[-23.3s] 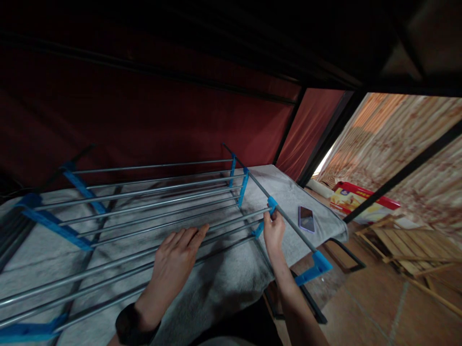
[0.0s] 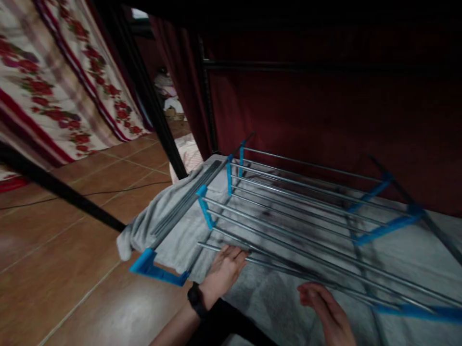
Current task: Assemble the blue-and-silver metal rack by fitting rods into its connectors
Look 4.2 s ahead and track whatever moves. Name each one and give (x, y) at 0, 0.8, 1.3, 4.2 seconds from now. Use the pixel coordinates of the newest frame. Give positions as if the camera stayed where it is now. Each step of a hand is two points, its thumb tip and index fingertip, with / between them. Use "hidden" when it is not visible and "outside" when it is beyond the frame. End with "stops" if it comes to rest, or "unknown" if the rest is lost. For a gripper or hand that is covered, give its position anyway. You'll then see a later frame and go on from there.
silver metal rod: (278, 268) (278, 261) (283, 260) (278, 253)
blue-and-silver metal rack: (296, 221) (296, 221) (285, 216) hidden
left hand: (245, 261)/(248, 258) (195, 222)/(199, 222) (199, 208)/(212, 217) unknown
right hand: (312, 293)/(303, 289) (295, 268)/(286, 258) (295, 268)/(287, 257) (265, 262)/(259, 244)

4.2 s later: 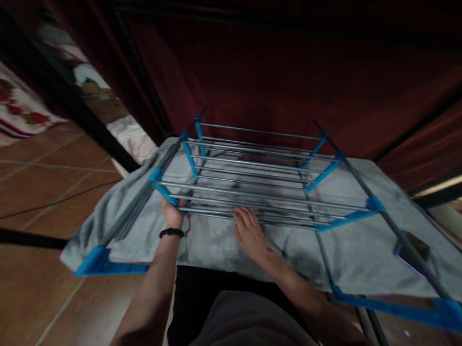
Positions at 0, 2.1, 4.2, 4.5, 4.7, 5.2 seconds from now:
silver metal rod: (247, 217) (247, 225) (247, 227) stops
right hand: (237, 227)/(229, 215) (181, 211)/(178, 206) (177, 208)/(173, 203) (178, 208)/(175, 204) (181, 212)/(180, 207) (186, 213)/(184, 210)

